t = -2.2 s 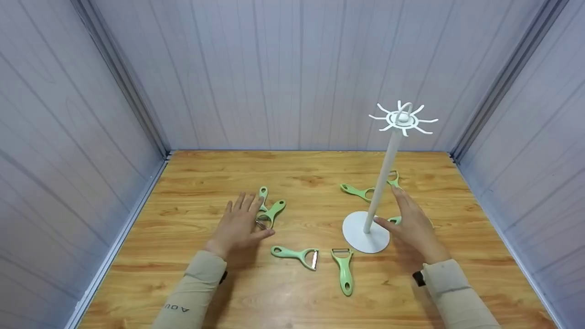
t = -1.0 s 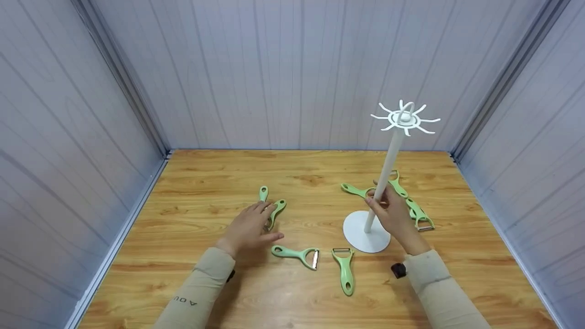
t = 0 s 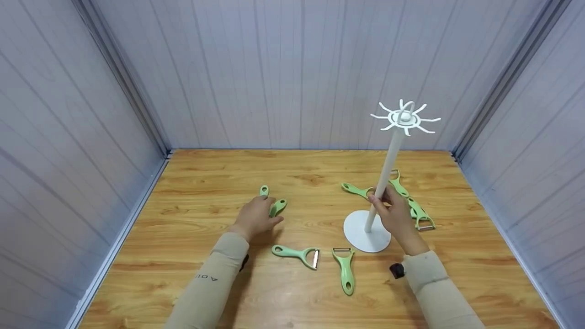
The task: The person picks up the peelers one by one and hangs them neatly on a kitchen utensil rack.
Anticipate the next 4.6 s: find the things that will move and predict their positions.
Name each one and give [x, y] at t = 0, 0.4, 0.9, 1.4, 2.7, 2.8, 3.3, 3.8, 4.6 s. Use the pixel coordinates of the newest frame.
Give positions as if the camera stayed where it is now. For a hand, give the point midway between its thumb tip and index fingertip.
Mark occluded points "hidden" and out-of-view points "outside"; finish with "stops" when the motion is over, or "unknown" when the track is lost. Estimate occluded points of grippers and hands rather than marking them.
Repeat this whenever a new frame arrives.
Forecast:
green vegetable peeler: [276, 208] [278, 208] [281, 210] [282, 216] [293, 182] [294, 179] [298, 172] [307, 168] [328, 155]
left hand: [276, 207] [277, 210] [276, 210] [276, 218] [293, 183] [294, 181] [298, 174] [307, 170] [328, 157]

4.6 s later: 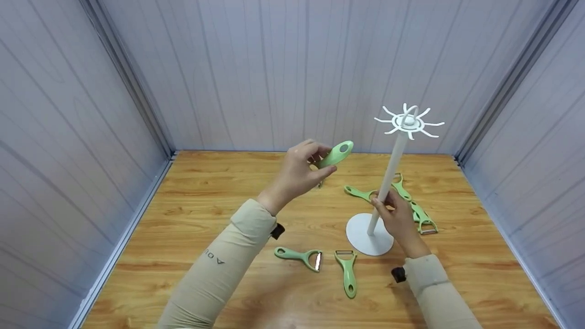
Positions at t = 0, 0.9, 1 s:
green vegetable peeler: [332, 158] [355, 147] [358, 145]
left hand: [332, 160] [355, 148] [358, 147]

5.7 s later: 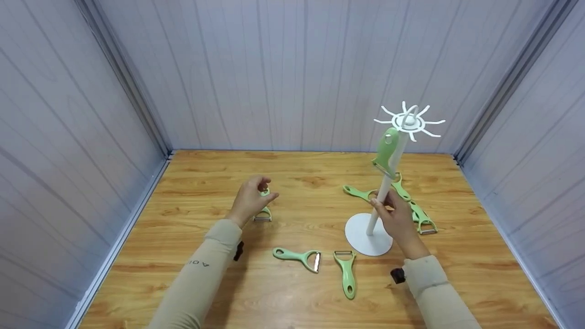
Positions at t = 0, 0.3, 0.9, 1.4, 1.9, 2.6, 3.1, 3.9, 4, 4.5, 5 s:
pale green vegetable peeler: [264, 209] [264, 209] [266, 200] [265, 199] [268, 206] [275, 202] [279, 194] [284, 189] [286, 187] [294, 184] [301, 177]
left hand: [272, 187] [272, 188] [269, 195] [267, 203] [264, 210] [276, 205] [278, 196] [284, 190] [286, 189] [294, 184] [302, 176]

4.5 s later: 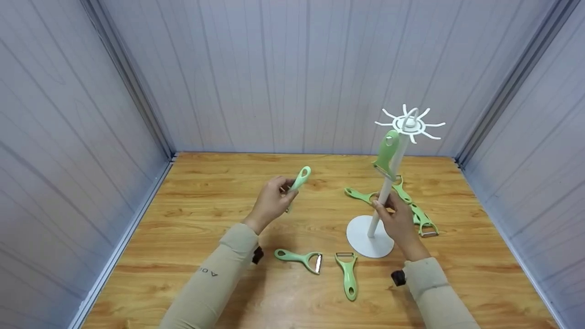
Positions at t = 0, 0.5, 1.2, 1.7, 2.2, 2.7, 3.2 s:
pale green vegetable peeler: [296, 184] [304, 177] [320, 167] [332, 158] [338, 150] [348, 141] [359, 139]
left hand: [296, 186] [304, 178] [321, 168] [331, 159] [338, 151] [346, 144] [357, 139]

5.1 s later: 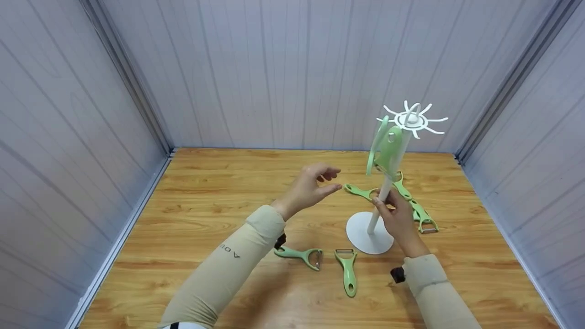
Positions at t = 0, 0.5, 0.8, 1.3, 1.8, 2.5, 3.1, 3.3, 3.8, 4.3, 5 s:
left hand: [338, 178] [326, 191] [321, 199] [315, 207] [309, 217] [297, 231] [290, 241] [288, 242] [287, 249] [285, 252] [289, 249]

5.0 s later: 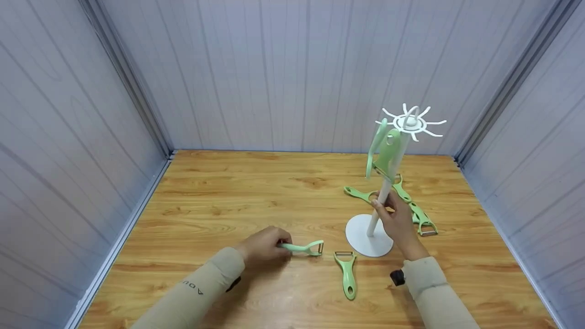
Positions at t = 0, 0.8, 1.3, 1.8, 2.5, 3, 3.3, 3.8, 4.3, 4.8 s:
pale green vegetable peeler: [301, 249] [288, 219] [283, 216] [286, 205] [304, 179] [310, 168] [312, 161] [317, 152] [322, 142] [328, 133]
left hand: [288, 251] [290, 212] [292, 207] [292, 196] [308, 177] [312, 165] [313, 159] [320, 148] [325, 138] [329, 131]

